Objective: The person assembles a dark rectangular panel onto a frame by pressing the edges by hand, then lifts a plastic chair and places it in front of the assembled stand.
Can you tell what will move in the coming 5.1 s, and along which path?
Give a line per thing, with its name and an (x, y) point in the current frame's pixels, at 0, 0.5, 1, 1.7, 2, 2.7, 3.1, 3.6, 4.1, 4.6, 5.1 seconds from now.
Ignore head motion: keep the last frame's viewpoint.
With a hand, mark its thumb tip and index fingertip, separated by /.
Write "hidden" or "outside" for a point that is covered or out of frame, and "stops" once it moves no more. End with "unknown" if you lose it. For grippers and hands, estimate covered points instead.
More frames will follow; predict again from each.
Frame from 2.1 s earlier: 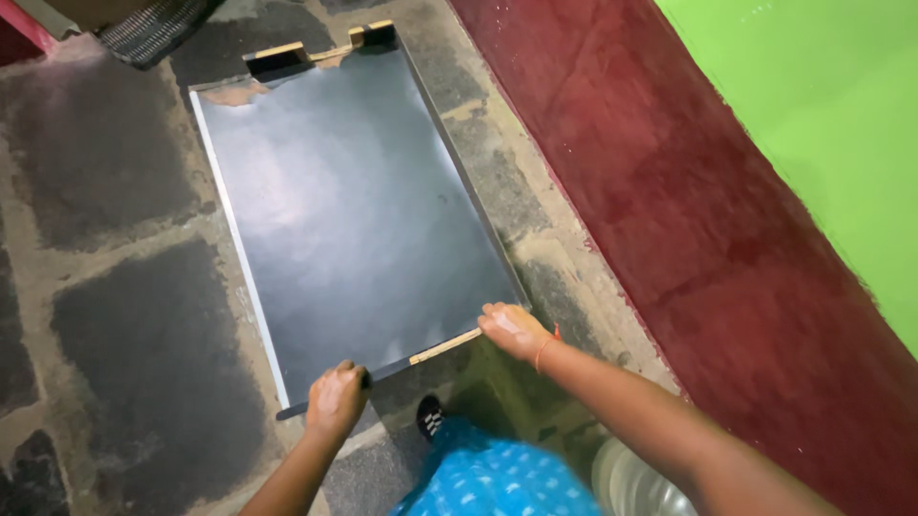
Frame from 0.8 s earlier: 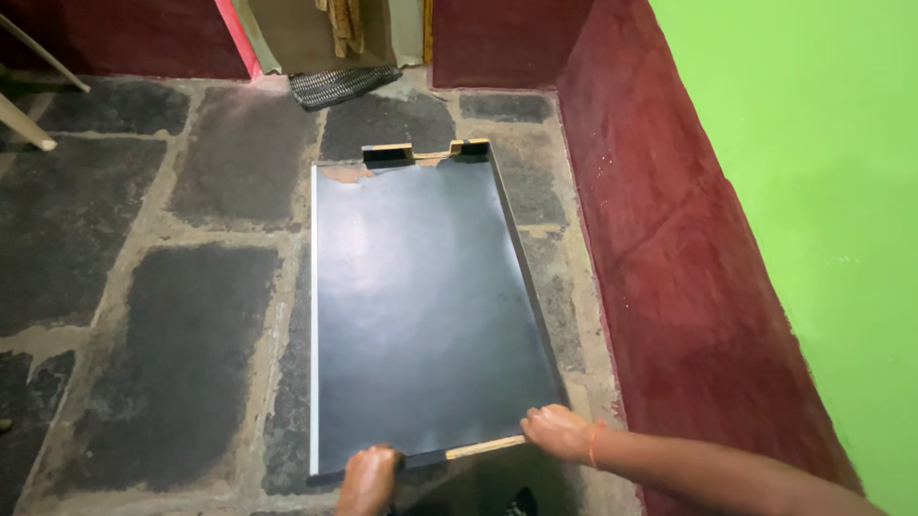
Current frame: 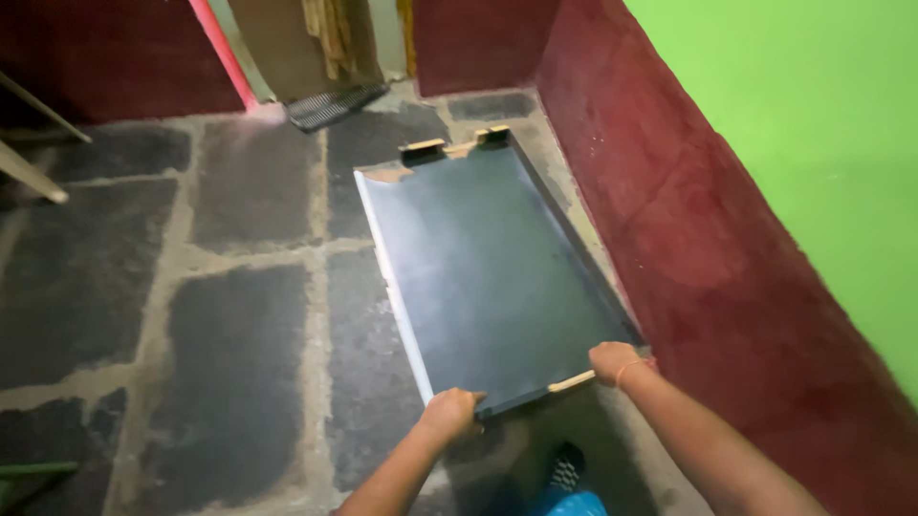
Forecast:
dark wooden cabinet stand with chipped top: (485, 272) (485, 253) (485, 253) (485, 253) (485, 253) (515, 269) (509, 281) (477, 312) (467, 319) (483, 340) (498, 369)
left hand: (477, 431)/(482, 398) (296, 356)/(304, 322) (249, 259)/(261, 240) (357, 127)/(372, 122) (399, 111)/(416, 111) (502, 167)/(519, 183) (504, 185)/(505, 188) (488, 190)/(488, 194) (496, 222)/(496, 228) (560, 226)/(561, 229) (566, 239)/(567, 243)
right hand: (599, 367)/(600, 367) (431, 304)/(432, 303) (404, 239)/(407, 240) (442, 146)/(439, 174) (461, 165)/(458, 177) (462, 187)/(461, 199) (440, 195)/(439, 205) (404, 224)/(405, 226) (425, 215)/(422, 218) (476, 228)/(469, 232) (426, 247)/(416, 259)

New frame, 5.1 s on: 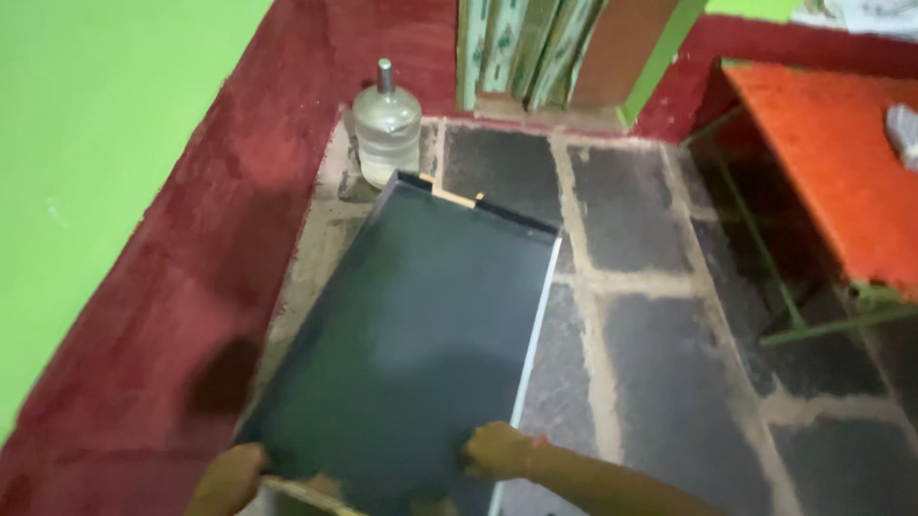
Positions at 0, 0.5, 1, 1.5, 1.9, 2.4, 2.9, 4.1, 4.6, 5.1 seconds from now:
dark wooden cabinet stand with chipped top: (419, 344) (362, 336) (362, 336) (360, 337) (364, 335) (361, 329) (365, 318) (399, 336) (399, 336) (391, 370)
left hand: (266, 466)/(268, 463) (425, 356)/(420, 352) (450, 206)/(430, 222) (407, 184)/(394, 207) (400, 201)/(403, 219) (389, 197)/(381, 213) (359, 208)/(354, 227) (449, 450)/(449, 459) (359, 510)/outside (255, 487)/(205, 479)
right hand: (471, 477)/(486, 467) (617, 338)/(620, 337) (551, 238)/(557, 239) (470, 241)/(471, 236) (480, 246)/(476, 246) (473, 230)/(471, 231) (453, 221)/(449, 222) (418, 241)/(389, 215) (323, 418)/(275, 406) (276, 417)/(227, 405)

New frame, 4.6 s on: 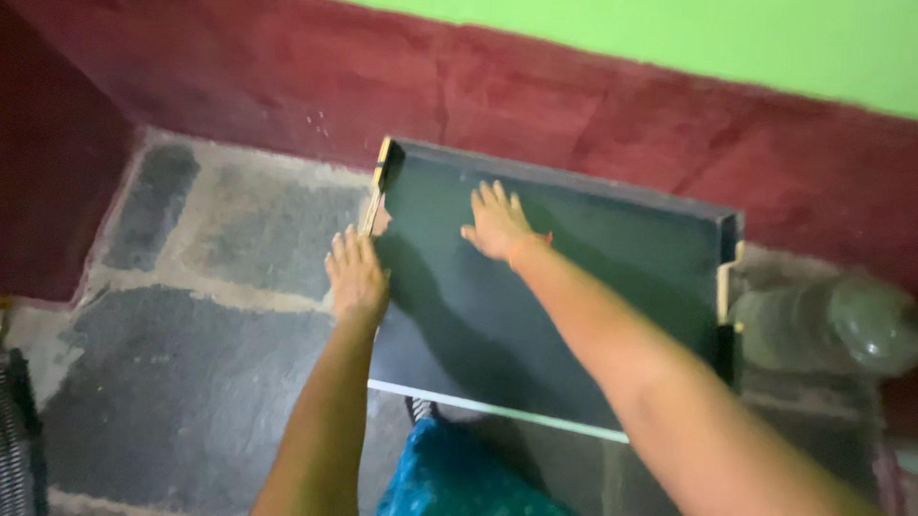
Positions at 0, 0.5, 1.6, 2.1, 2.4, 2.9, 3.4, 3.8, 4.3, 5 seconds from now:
dark wooden cabinet stand with chipped top: (545, 298) (509, 296) (516, 307) (506, 290) (512, 289) (521, 285) (519, 278) (520, 280) (523, 276) (525, 274)
left hand: (388, 271)/(360, 231) (415, 187)/(424, 149) (441, 169)/(440, 174) (441, 158)/(442, 159) (485, 280)/(477, 234) (499, 411)/(498, 329) (513, 386)/(507, 321) (481, 386)/(509, 321) (482, 371)/(513, 312) (501, 374)/(528, 318)
right hand: (464, 233)/(477, 192) (469, 196)/(481, 155) (496, 185)/(495, 190) (487, 185)/(498, 158) (516, 305)/(537, 274) (583, 396)/(609, 362) (596, 356)/(628, 333) (593, 350)/(626, 330) (594, 338)/(625, 319) (618, 337)/(636, 315)

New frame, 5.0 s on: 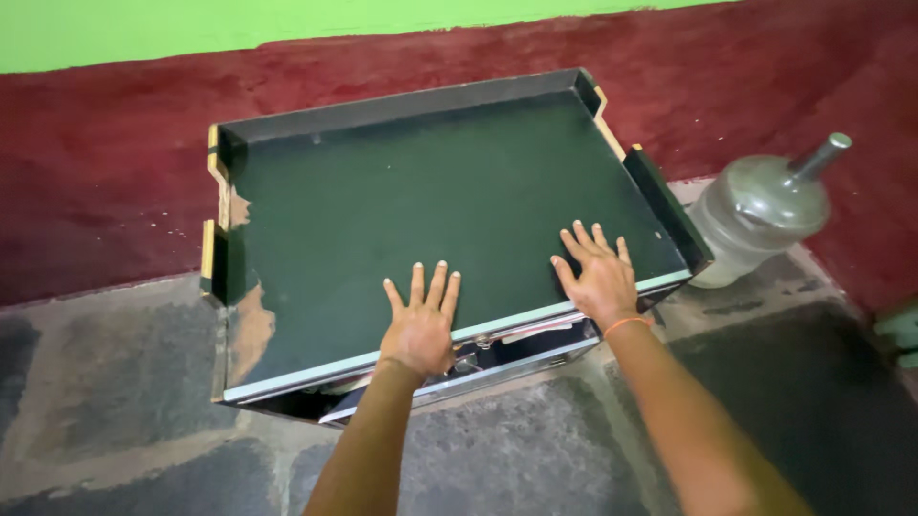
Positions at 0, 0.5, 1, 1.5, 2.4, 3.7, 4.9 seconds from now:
dark wooden cabinet stand with chipped top: (438, 236) (443, 232) (445, 244) (444, 246) (453, 257) (432, 257) (420, 264)
left hand: (449, 352)/(454, 274) (457, 357)/(460, 284) (464, 361)/(467, 288) (464, 372)/(468, 301) (368, 393)/(389, 331) (438, 374)/(439, 306) (497, 387)/(435, 311)
right hand: (557, 262)/(566, 234) (557, 270)/(570, 236) (500, 378)/(497, 290) (501, 392)/(498, 303) (496, 371)/(485, 287) (490, 391)/(476, 309) (641, 258)/(662, 266)

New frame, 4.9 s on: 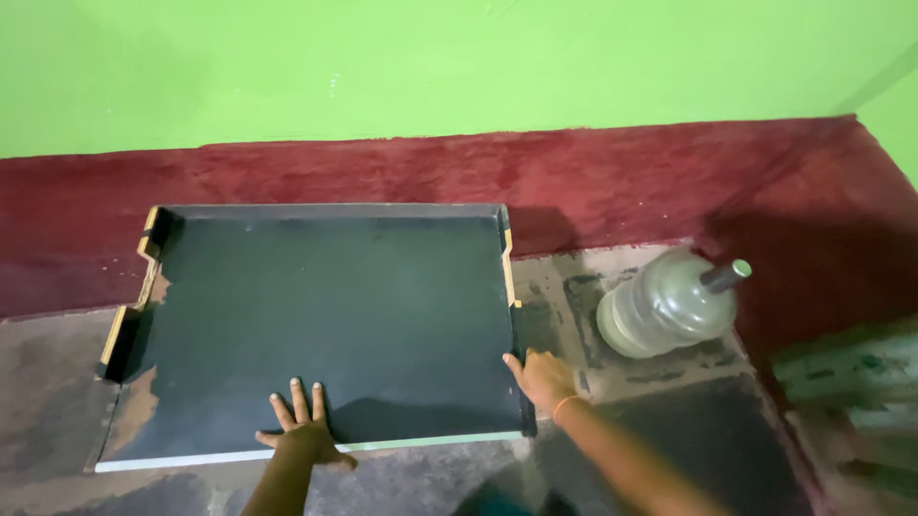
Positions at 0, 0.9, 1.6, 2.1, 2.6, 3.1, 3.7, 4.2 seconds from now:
dark wooden cabinet stand with chipped top: (318, 333) (320, 321) (340, 349) (345, 327) (336, 294) (336, 294) (326, 307) (275, 297)
left hand: (355, 466)/(316, 385) (513, 338)/(490, 335) (509, 371)/(509, 382) (508, 334)/(501, 338) (439, 373)/(416, 361) (139, 442)/(130, 464) (109, 363)/(101, 358) (92, 312)/(87, 310)
right hand: (509, 355)/(532, 361) (493, 234)/(494, 234) (495, 257)/(494, 257) (488, 229)/(490, 228) (445, 249)/(443, 249) (186, 388)/(175, 359) (164, 400)/(133, 329) (78, 350)/(116, 353)

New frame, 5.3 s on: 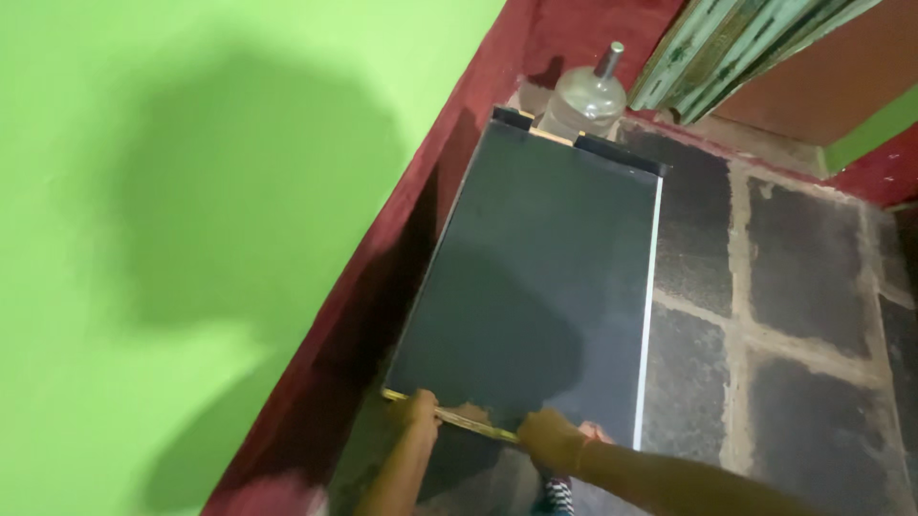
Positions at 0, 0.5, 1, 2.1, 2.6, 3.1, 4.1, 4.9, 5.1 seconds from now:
dark wooden cabinet stand with chipped top: (542, 287) (534, 291) (520, 268) (501, 223) (535, 224) (534, 227) (516, 228) (515, 235) (524, 241)
left hand: (429, 395)/(418, 395) (409, 392)/(401, 393) (403, 363)/(399, 366) (583, 115)/(545, 131) (520, 169)/(511, 156) (503, 160)/(495, 165) (548, 186)/(524, 167) (557, 371)/(529, 330) (569, 384)/(539, 335)
right hand: (540, 453)/(536, 450) (508, 447)/(512, 447) (539, 393)/(547, 378) (620, 166)/(614, 146) (617, 197)/(613, 192) (616, 190)/(609, 188) (597, 161)/(594, 159) (617, 279)/(566, 248) (605, 266)/(559, 255)

